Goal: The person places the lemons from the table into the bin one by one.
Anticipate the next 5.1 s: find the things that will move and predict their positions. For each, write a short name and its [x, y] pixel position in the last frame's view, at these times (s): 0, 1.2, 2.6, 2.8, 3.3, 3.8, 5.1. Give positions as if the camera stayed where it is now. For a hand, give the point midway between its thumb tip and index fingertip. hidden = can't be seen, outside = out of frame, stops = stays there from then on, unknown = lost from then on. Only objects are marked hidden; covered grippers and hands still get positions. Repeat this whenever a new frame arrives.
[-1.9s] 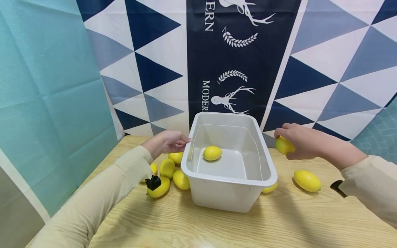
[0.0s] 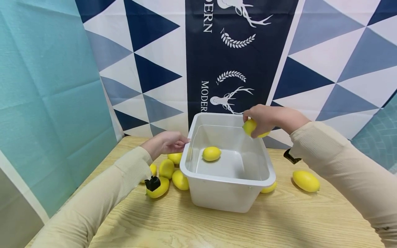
yellow lemon: [254, 128] [236, 131] [233, 154] stops
right hand: [256, 133] [234, 133] [255, 131] [258, 132] [271, 139] [278, 151] unknown

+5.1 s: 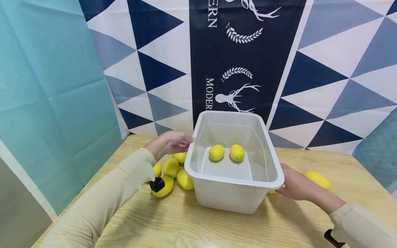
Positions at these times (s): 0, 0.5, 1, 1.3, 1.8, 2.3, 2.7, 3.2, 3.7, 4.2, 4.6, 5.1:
yellow lemon: [272, 191] [271, 191] [278, 190] [281, 191] [280, 192] [283, 191] [288, 188] [290, 180] [289, 174] [288, 170] [288, 167] [289, 161]

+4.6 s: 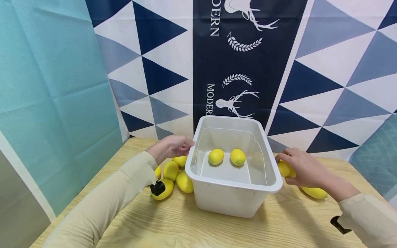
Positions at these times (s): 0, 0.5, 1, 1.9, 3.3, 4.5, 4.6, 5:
yellow lemon: [286, 169] [287, 165] [287, 160] [286, 154] [286, 148] [272, 141] [270, 138] [261, 136]
right hand: [286, 173] [289, 169] [289, 164] [288, 159] [288, 153] [274, 145] [273, 144] [265, 141]

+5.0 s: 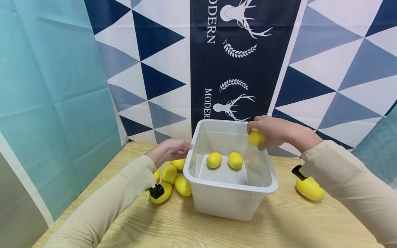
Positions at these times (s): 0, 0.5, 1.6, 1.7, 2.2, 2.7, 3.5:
yellow lemon: [257, 138] [244, 134] [230, 175] stops
right hand: [260, 143] [248, 139] [227, 128] [229, 128] [249, 134] [265, 136] [289, 152]

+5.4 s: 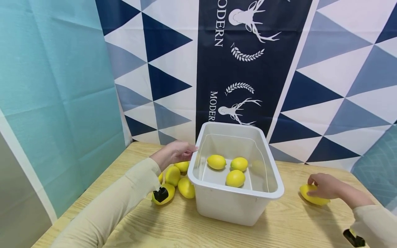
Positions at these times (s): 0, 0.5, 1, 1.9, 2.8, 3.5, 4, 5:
yellow lemon: hidden hidden [319, 197] [313, 193] [305, 181] [304, 177] [301, 173] [296, 162]

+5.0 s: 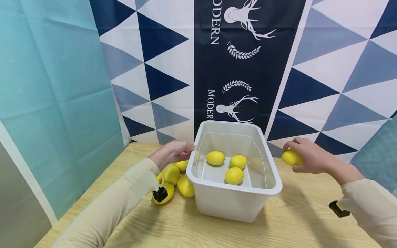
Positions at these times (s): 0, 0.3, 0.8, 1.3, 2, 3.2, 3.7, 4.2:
yellow lemon: [293, 158] [291, 154] [289, 147] [285, 142] [271, 134] [238, 130] [229, 142] [213, 169]
right hand: [294, 161] [292, 157] [290, 149] [286, 145] [275, 137] [240, 131] [231, 144] [235, 142]

